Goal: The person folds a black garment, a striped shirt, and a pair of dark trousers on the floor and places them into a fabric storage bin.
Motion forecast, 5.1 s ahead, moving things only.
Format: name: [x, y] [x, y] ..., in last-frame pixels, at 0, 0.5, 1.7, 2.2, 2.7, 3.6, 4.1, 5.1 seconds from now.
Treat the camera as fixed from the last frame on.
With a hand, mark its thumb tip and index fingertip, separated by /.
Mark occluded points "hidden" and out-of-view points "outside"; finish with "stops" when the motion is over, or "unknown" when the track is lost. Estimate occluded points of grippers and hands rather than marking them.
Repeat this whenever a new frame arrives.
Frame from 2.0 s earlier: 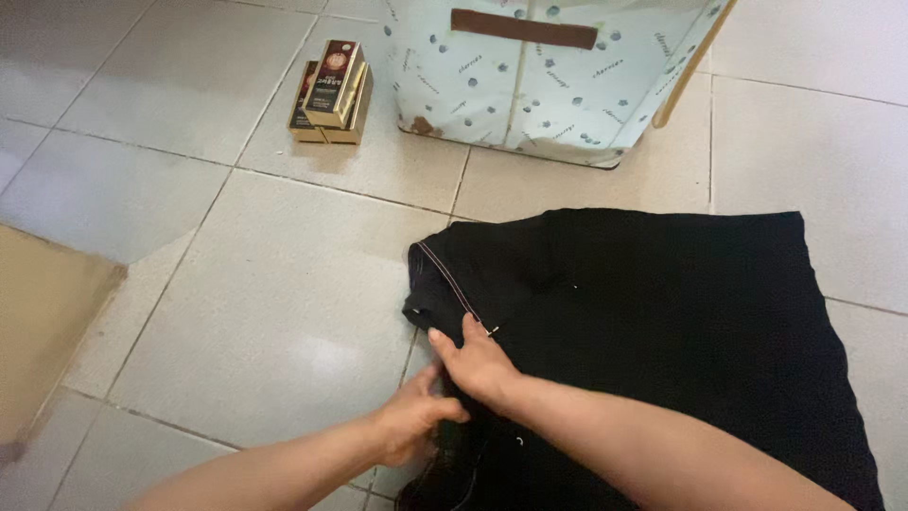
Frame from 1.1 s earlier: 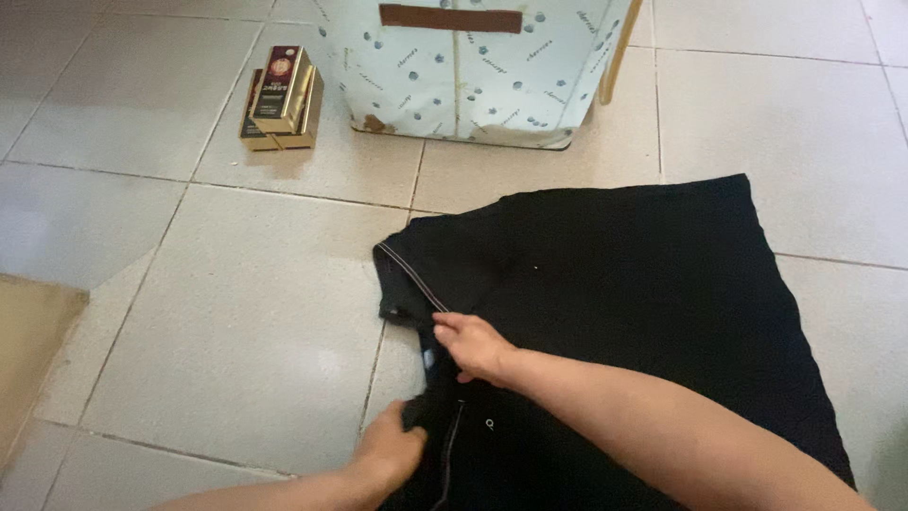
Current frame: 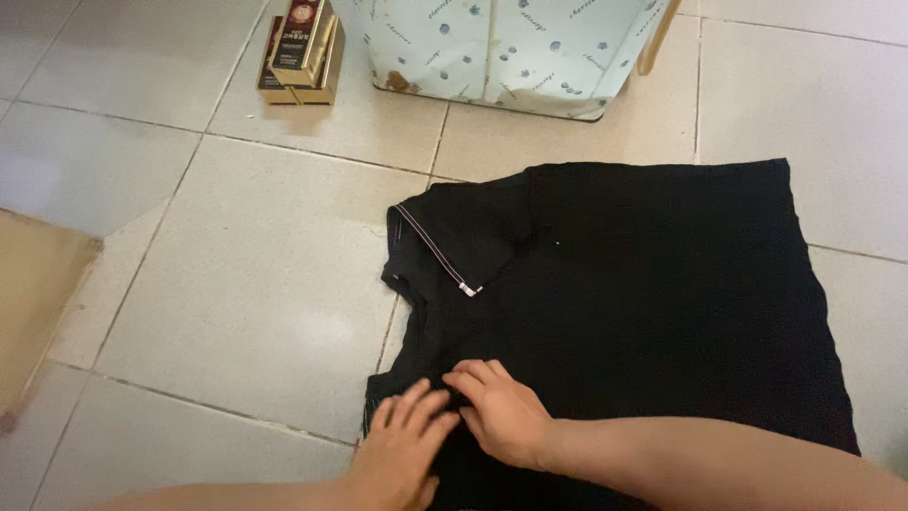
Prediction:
black T-shirt: [603, 334] [602, 329] [592, 284] [586, 261] [606, 248] [579, 288] [561, 297] [551, 292]
left hand: [432, 483]/[452, 416] outside/[482, 464] [423, 290]/[436, 261] [416, 204]/[407, 195] [411, 193]/[403, 183] [461, 340]/[462, 276] [500, 236]/[513, 221] [515, 220]/[511, 220]
right hand: [464, 416]/[447, 380] [493, 456]/[476, 413] [555, 276]/[535, 251] [521, 197]/[522, 182] [505, 177]/[506, 169] [499, 266]/[497, 237] [572, 258]/[575, 248] [611, 252]/[615, 224]

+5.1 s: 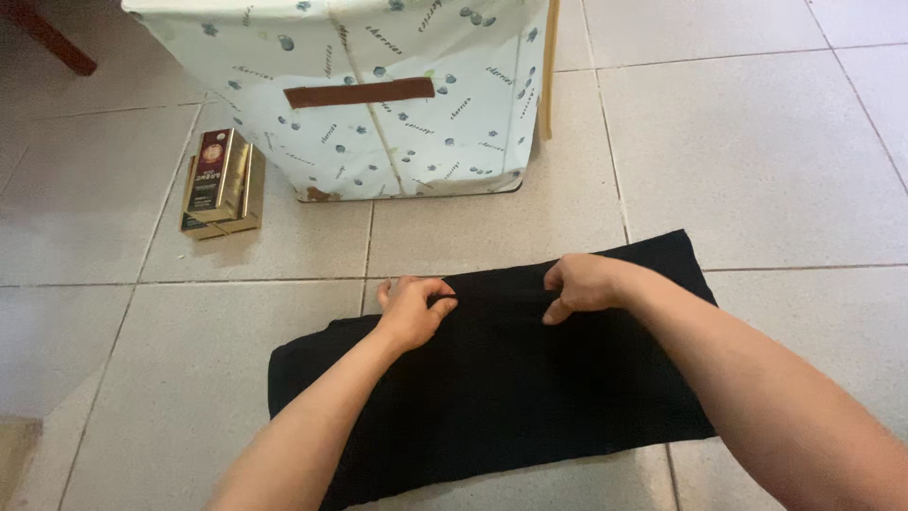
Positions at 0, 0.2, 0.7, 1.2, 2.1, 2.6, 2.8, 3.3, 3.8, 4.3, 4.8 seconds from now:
black T-shirt: [504, 369] [501, 368] [501, 367] [499, 351] [521, 327] [524, 323] [531, 326] [539, 324] [526, 333] [563, 380] [563, 374]
left hand: [453, 305]/[450, 304] [448, 299]/[446, 294] [453, 287]/[448, 283] [529, 353]/[527, 315] [606, 339]/[578, 290] [623, 337]/[593, 272] [628, 332]/[597, 267] [616, 323]/[587, 267] [643, 368]/[617, 312] [723, 458]/[698, 382] [705, 435]/[682, 362]
right hand: [547, 319]/[548, 287] [556, 313]/[564, 291] [551, 272]/[555, 258] [557, 252]/[573, 246] [599, 292]/[614, 282] [618, 272]/[619, 249] [645, 227]/[633, 218] [613, 279]/[617, 247] [694, 338]/[715, 329] [770, 425]/[790, 411] [791, 402]/[812, 391]

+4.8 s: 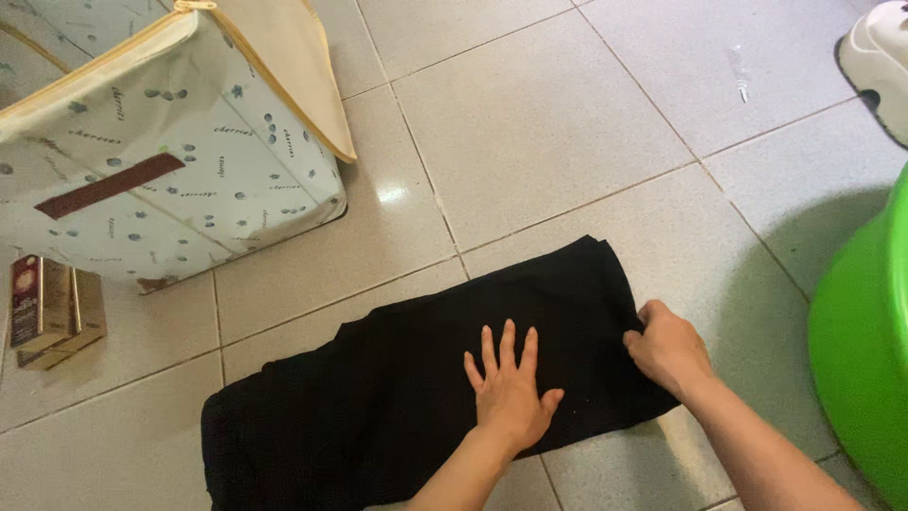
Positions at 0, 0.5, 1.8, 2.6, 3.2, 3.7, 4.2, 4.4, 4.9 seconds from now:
black T-shirt: [433, 383] [386, 401] [389, 413] [388, 396] [381, 394] [388, 400] [421, 391] [425, 392] [433, 389]
left hand: [557, 395]/[528, 334] [467, 307]/[454, 308] [439, 382]/[408, 347] [415, 443]/[408, 373] [229, 479]/[207, 478] [257, 466]/[256, 464] [328, 464]/[312, 414] [379, 481]/[356, 408] [387, 509]/[373, 422]
right hand: [628, 335]/[645, 317] [483, 376]/[479, 352] [517, 486]/[493, 415] [484, 470]/[464, 402] [312, 501]/[270, 442] [327, 500]/[290, 438] [345, 421]/[341, 421] [366, 384]/[368, 397] [378, 397]/[384, 339]

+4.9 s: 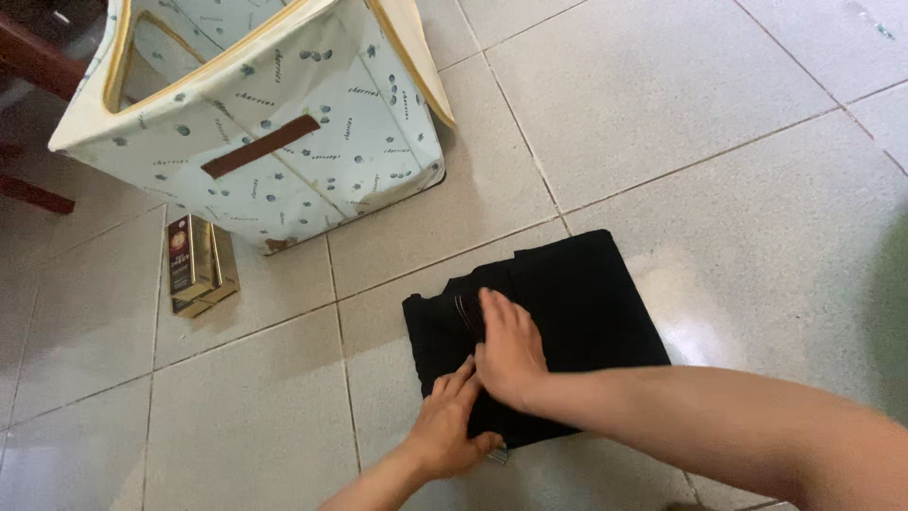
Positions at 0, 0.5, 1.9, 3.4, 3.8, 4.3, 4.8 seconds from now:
black T-shirt: [539, 341] [536, 342] [542, 346] [555, 342] [561, 340] [597, 332] [591, 317]
left hand: [497, 447]/[480, 368] [507, 450]/[500, 384] [483, 393]/[446, 323] [484, 364]/[426, 324] [532, 330]/[487, 286] [629, 425]/[602, 345] [622, 443]/[642, 391]
right hand: [484, 345]/[490, 291] [457, 348]/[476, 299] [487, 327]/[492, 289] [515, 327]/[516, 315] [542, 268]/[518, 298] [617, 282]/[609, 283] [626, 331]/[648, 282]

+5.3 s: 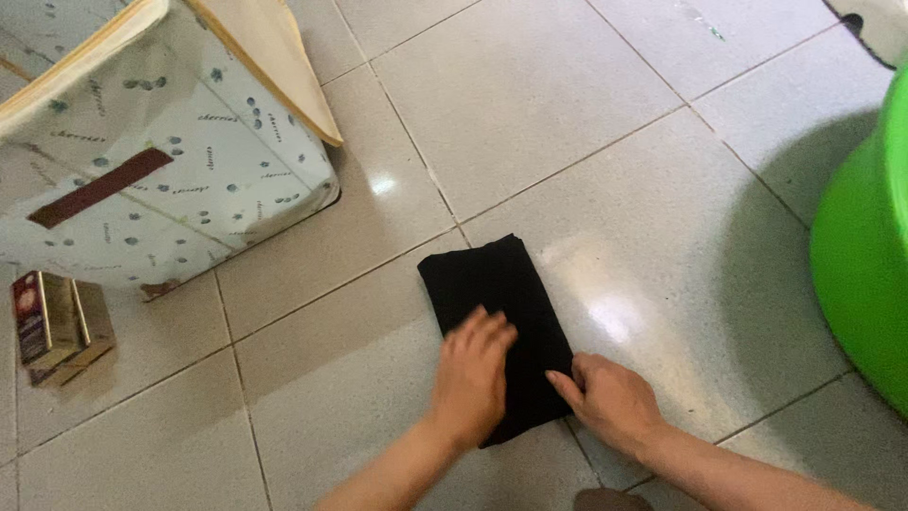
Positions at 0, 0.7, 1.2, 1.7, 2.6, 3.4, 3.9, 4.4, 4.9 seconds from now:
black T-shirt: [497, 334] [506, 327] [500, 319] [337, 161] [177, 56] [103, 139] [145, 180] [167, 156] [163, 176]
left hand: [496, 366]/[508, 334] [526, 334]/[453, 276] [484, 343]/[488, 334] [284, 175]/[304, 150] [176, 191]/[185, 201] [97, 180]/[115, 180] [124, 203]/[157, 200] [117, 185]/[144, 181] [147, 187]/[168, 184]
right hand: [552, 379]/[584, 394] [541, 317]/[562, 287] [541, 309]/[527, 315] [397, 157]/[384, 156] [202, 19]/[252, 40] [84, 129]/[144, 106] [151, 182]/[164, 168] [145, 145]/[151, 149] [202, 131]/[210, 130]

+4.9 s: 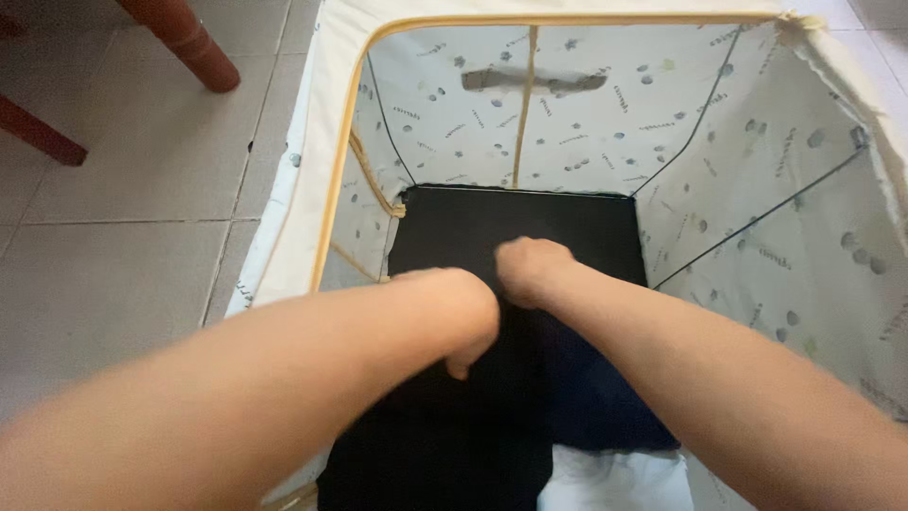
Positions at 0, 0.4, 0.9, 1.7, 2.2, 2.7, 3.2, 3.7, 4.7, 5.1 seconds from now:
black T-shirt: [468, 362] [439, 342] [490, 334] [490, 334] hidden hidden hidden hidden hidden hidden
left hand: [454, 384]/[449, 347] [499, 422]/[491, 340] [541, 494]/[506, 439] [497, 390]/[516, 361] outside outside outside outside outside outside
right hand: [512, 289]/[511, 279] [524, 369]/[519, 335] [622, 479]/[624, 461] [658, 471]/[651, 426] outside outside outside outside outside outside

